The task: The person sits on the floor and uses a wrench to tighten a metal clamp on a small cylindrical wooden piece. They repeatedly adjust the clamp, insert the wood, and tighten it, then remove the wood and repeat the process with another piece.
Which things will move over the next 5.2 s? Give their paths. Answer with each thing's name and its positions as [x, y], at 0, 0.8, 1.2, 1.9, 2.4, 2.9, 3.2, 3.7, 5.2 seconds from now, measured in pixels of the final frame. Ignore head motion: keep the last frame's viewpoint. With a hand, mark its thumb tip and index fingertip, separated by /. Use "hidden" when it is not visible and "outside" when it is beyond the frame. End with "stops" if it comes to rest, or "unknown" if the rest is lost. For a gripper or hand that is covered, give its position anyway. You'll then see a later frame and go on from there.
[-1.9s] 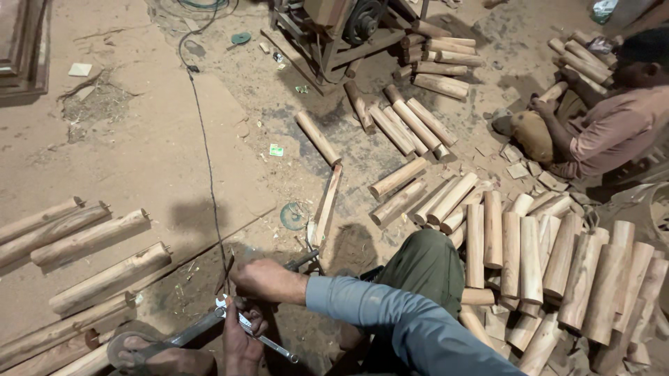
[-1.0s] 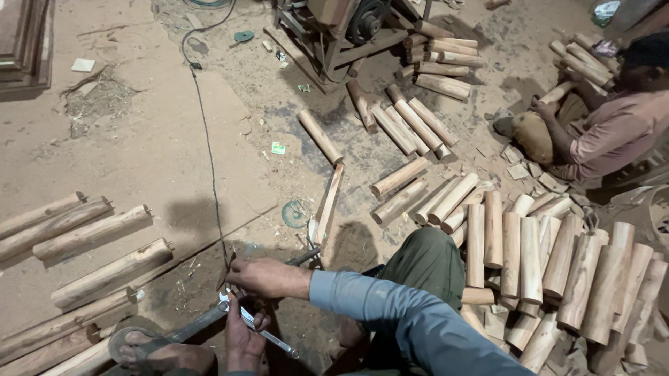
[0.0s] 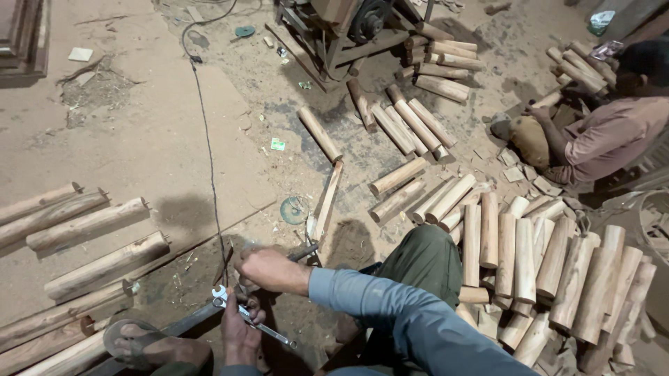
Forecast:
right hand: [246, 278]/[245, 266] [241, 280]/[238, 269] [243, 277]/[240, 266] [245, 282]/[242, 272] [241, 281]/[234, 271] [243, 280]/[237, 269] [243, 282]/[238, 271] [244, 280]/[239, 273] [228, 285]/[224, 274]

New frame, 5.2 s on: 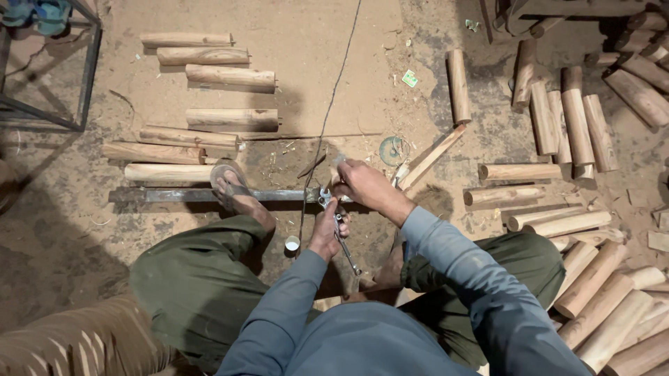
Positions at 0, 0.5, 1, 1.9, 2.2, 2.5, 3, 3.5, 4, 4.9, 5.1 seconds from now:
silver wrench: [341, 236] [343, 233] [341, 235] [340, 233] [341, 233] [340, 233] [339, 230] [338, 232] [321, 205] [347, 167] [348, 168]
wooden cylinder: [338, 182] [336, 185] [337, 187] [337, 186] [337, 185] [335, 186] [335, 183] [337, 180] [344, 186] [362, 162] [366, 163]
long metal bar clamp: [256, 195] [256, 195] [256, 195] [256, 195] [256, 195] [256, 195] [256, 195] [256, 195] [271, 196] stops
left hand: [333, 200]/[342, 212] [330, 200]/[346, 208] [328, 200]/[347, 207] [327, 200]/[346, 206] [326, 198]/[346, 208] [327, 199]/[346, 208] [327, 198]/[345, 206] [325, 196]/[343, 206] [326, 173]/[328, 186] [359, 169]/[364, 158] [360, 172]/[365, 159]
right hand: [343, 188]/[343, 177] [341, 190]/[339, 182] [340, 192]/[337, 183] [339, 191]/[340, 185] [340, 189]/[341, 182] [339, 188]/[339, 182] [343, 189]/[342, 183] [342, 193]/[338, 188] [413, 170]/[416, 172] [395, 165]/[393, 166] [392, 163]/[394, 165]

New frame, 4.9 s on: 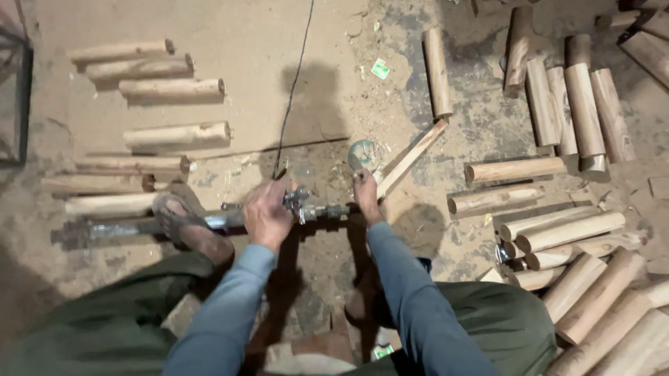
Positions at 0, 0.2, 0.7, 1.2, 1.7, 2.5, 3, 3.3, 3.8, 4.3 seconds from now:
silver wrench: [263, 202] [263, 204] [260, 205] [265, 207] [254, 195] [242, 193] [243, 201] [238, 201] [219, 265] [208, 268]
wooden cylinder: [282, 194] [286, 195] [285, 195] [286, 195] hidden hidden hidden [304, 218] [228, 176] [55, 128]
long metal bar clamp: [212, 222] [212, 216] [213, 223] [215, 218] [203, 218] [188, 215] [199, 216] [177, 222] stops
left hand: [280, 202]/[284, 189] [281, 206]/[283, 191] [288, 189]/[280, 193] [283, 205]/[284, 194] [282, 178]/[275, 186] [266, 182]/[261, 186] [270, 187]/[264, 192] [266, 183]/[257, 193] [244, 285]/[243, 287] [232, 283]/[233, 278]
right hand: [355, 172]/[354, 173] [350, 170]/[354, 172] [347, 233]/[352, 234] [356, 176]/[358, 176] [353, 203]/[359, 201] [343, 203]/[351, 204] [344, 170]/[345, 177] [297, 239]/[307, 219] [214, 171]/[220, 139] [147, 48]/[149, 37]

